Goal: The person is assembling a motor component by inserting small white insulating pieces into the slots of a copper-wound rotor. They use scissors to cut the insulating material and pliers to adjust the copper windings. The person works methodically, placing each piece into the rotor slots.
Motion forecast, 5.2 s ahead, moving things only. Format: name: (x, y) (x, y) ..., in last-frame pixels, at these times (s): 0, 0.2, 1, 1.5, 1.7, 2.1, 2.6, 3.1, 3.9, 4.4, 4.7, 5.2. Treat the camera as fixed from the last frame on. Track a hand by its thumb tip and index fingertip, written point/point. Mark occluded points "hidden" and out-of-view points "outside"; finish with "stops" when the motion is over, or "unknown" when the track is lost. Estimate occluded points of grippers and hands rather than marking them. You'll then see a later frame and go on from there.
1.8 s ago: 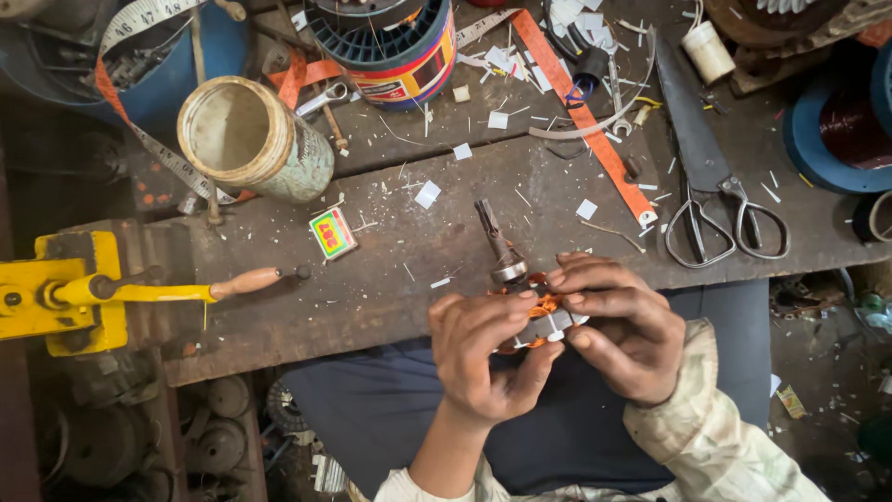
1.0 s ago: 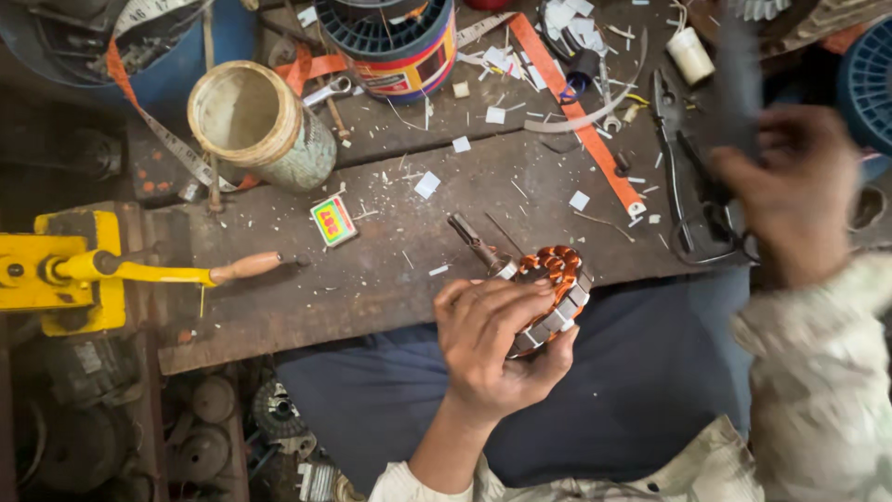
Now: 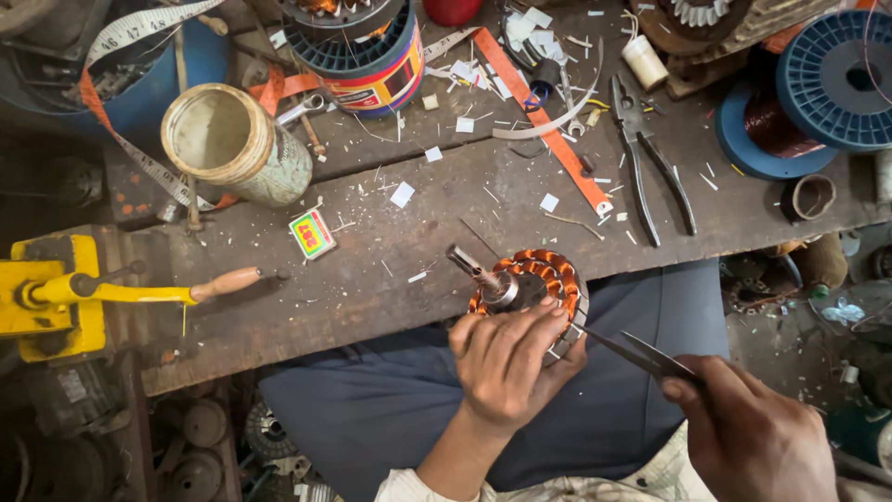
copper-wound rotor with shaft: (531, 298) (535, 296) (534, 300) (530, 291) (513, 290) (511, 290) (513, 288) (511, 296) (520, 291) (445, 223) (462, 242) (462, 242)
large metal scissors: (690, 379) (689, 381) (681, 380) (692, 376) (629, 421) (615, 453) stops
left hand: (581, 330)/(557, 312) (584, 330)/(562, 312) (583, 330)/(563, 311) (568, 316)/(542, 298) (552, 303)/(513, 281) (539, 303)/(508, 279) (541, 315)/(512, 291) (545, 317)/(521, 288) (531, 317)/(516, 290) (487, 255)/(477, 228) (531, 289)/(518, 258) (433, 244)/(436, 205)
right hand: (675, 387)/(689, 368) (675, 387)/(691, 371) (665, 384)/(682, 371) (683, 388)/(691, 364) (623, 438)/(623, 396) (595, 377)/(596, 340) (536, 296)/(552, 292) (538, 314)/(550, 285) (573, 320)/(603, 284) (560, 303)/(571, 290) stops

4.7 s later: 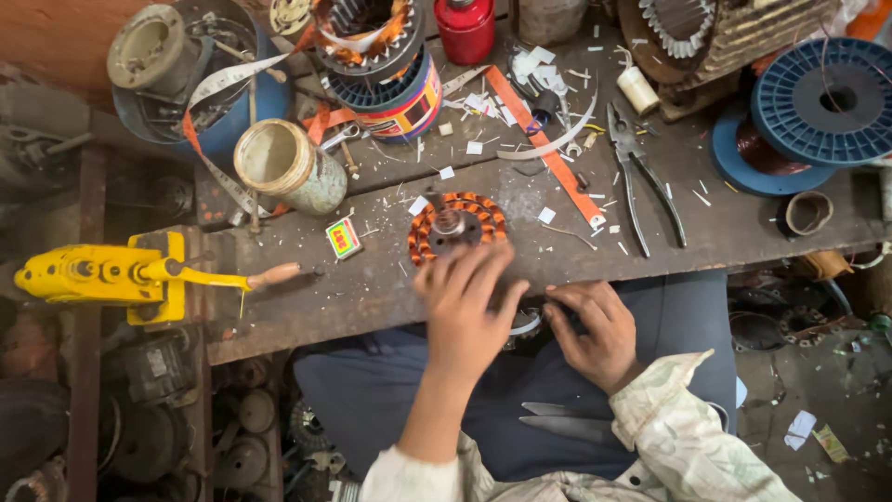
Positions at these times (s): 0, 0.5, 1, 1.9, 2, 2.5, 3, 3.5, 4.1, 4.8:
curved white insulation strip: (570, 135) (570, 135) (570, 135) (605, 79) (610, 71) (549, 152) stops
left hand: (518, 287)/(503, 257) (427, 240)/(433, 210) (396, 320)/(387, 307) (440, 327)/(433, 319) (441, 327)/(432, 320) (466, 306)/(394, 253) (478, 303)/(409, 256) (478, 302)/(414, 261) stops
right hand: (549, 306)/(555, 292) (554, 307)/(556, 296) (550, 306)/(552, 295) (541, 153)/(545, 139) (560, 142)/(555, 126) (486, 311)/(481, 280) (503, 296)/(500, 286) (522, 291)/(526, 278) (526, 294)/(532, 287) (534, 297)/(536, 290)

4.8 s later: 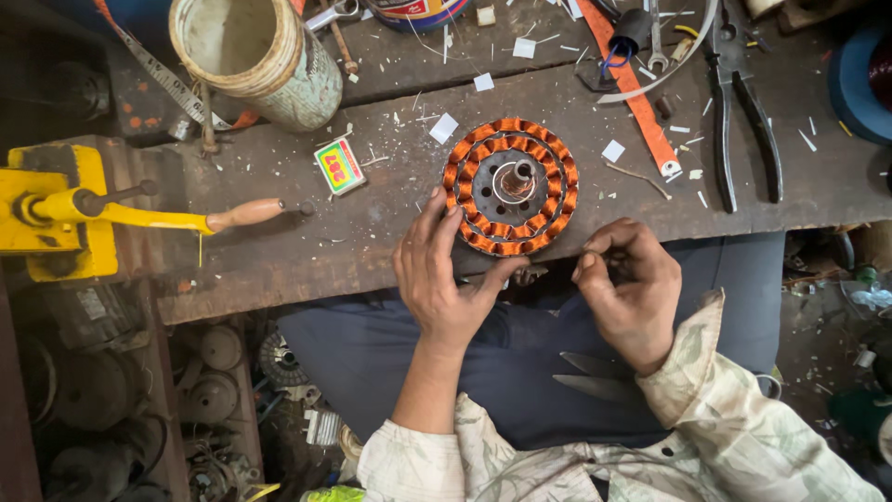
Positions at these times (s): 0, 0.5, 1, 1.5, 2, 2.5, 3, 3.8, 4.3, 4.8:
copper-wound rotor with shaft: (510, 187) (513, 186) (521, 183) (540, 179) (548, 176) (545, 175) (535, 179) stops
left hand: (524, 256)/(453, 210) (541, 239)/(505, 216) (521, 213)/(501, 224) (529, 257)/(508, 273) (534, 288)/(517, 291) (521, 277)/(519, 267) (511, 264)/(505, 257) (505, 262)/(499, 251) (514, 268)/(501, 245) (537, 263)/(531, 229)
right hand: (589, 256)/(595, 248) (576, 264)/(587, 256) (561, 272)/(574, 262) (560, 269)/(564, 254) (540, 278)/(546, 264) (537, 272)/(561, 258) (566, 249)/(578, 242) (564, 250)/(569, 237) (555, 261)/(556, 256) (564, 262)/(573, 253)

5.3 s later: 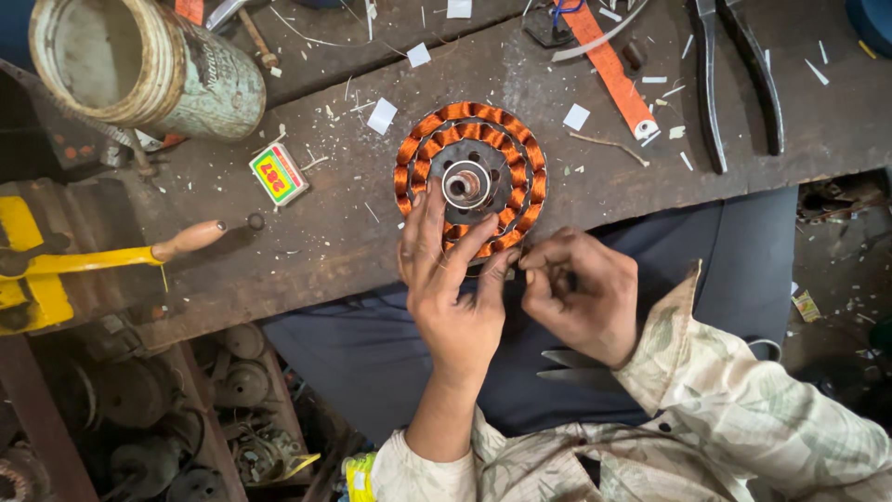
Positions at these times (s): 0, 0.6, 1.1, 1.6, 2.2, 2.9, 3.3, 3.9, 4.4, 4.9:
copper-wound rotor with shaft: (470, 181) (491, 174) stops
left hand: (508, 252)/(494, 222) (512, 259)/(487, 274) (493, 273)/(489, 267) (480, 302)/(477, 295) (520, 254)/(512, 226) (531, 233)/(528, 219) (536, 243)/(533, 230) (523, 244)/(525, 233) (527, 242)/(526, 234) (524, 242)/(523, 226)
right hand: (533, 271)/(537, 261) (537, 273)/(542, 270) (545, 273)/(551, 268) (522, 288)/(529, 280) (555, 294)/(518, 265) (562, 260)/(563, 245) (565, 263)/(543, 217) (558, 261)/(548, 207) (553, 276)/(537, 209) (551, 264)/(536, 230)

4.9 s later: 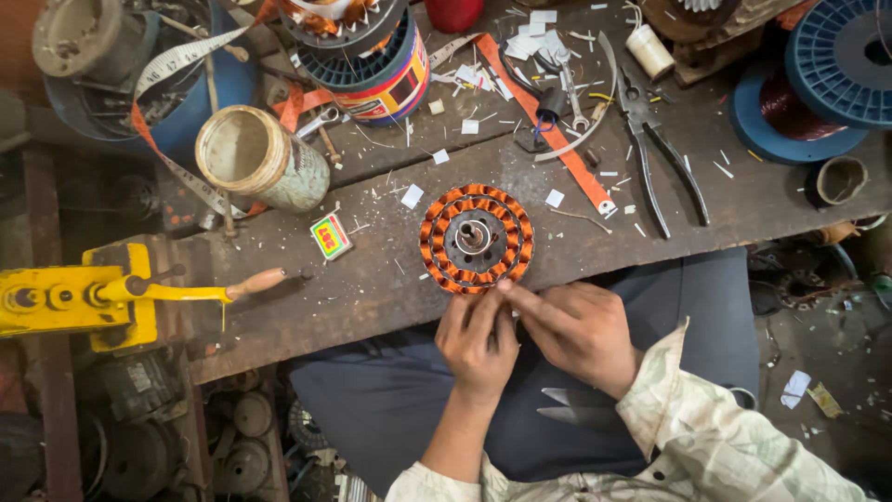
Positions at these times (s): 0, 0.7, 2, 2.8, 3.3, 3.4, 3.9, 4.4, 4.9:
large metal scissors: (583, 410) (583, 410) (583, 410) (583, 410) (684, 430) (687, 423) (652, 245) (623, 239) (625, 239)
curved white insulation strip: (604, 114) (604, 114) (604, 114) (604, 114) (613, 76) (592, 74) (632, 101) (620, 104) (633, 159)
left hand: (502, 296)/(500, 280) (505, 298)/(502, 282) (494, 303)/(483, 288) (590, 281)/(591, 263) (580, 135)/(571, 132) (587, 127)/(579, 129) (583, 126)/(570, 98) (570, 128)/(564, 116) (568, 139)/(569, 126)
right hand: (525, 313)/(509, 282) (529, 294)/(520, 285) (530, 294)/(534, 269) (676, 385)/(687, 372) (727, 479)/(704, 420) (735, 476)/(718, 411) (649, 297)/(603, 240) (599, 303)/(590, 240) (611, 310)/(596, 249)

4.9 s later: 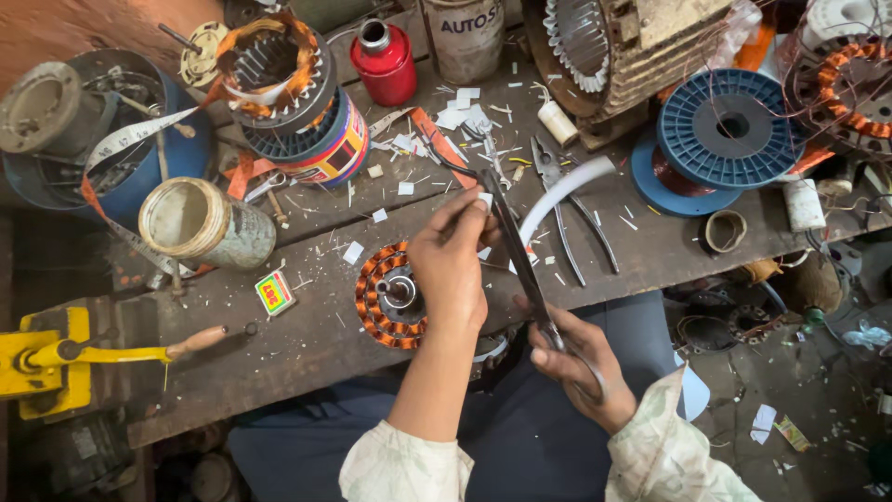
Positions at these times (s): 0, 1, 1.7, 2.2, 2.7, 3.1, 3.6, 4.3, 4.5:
copper-wound rotor with shaft: (397, 294) (397, 294) (397, 294) (395, 300) (397, 298) (392, 296) (369, 295) (368, 286) (362, 290)
large metal scissors: (532, 293) (608, 499) (467, 428) stops
small white insulation piece: (485, 201) (502, 443) (473, 374) (468, 319) (483, 310) (496, 307) hidden hidden hidden
left hand: (480, 205)/(481, 193) (494, 448)/(494, 433) (419, 366)/(324, 307) (441, 364)/(350, 285) (451, 360)/(352, 278) (433, 341)/(356, 264) (367, 328)/(355, 269) (365, 324)/(351, 265) (347, 321)/(334, 258)
right hand: (534, 358)/(522, 301) (630, 489)/(625, 441) (486, 378)/(482, 359) (479, 323)/(480, 307) (492, 311)/(493, 296) (504, 321)/(491, 299) (418, 316)/(419, 293) (439, 289)/(422, 283) (408, 329)/(418, 291)

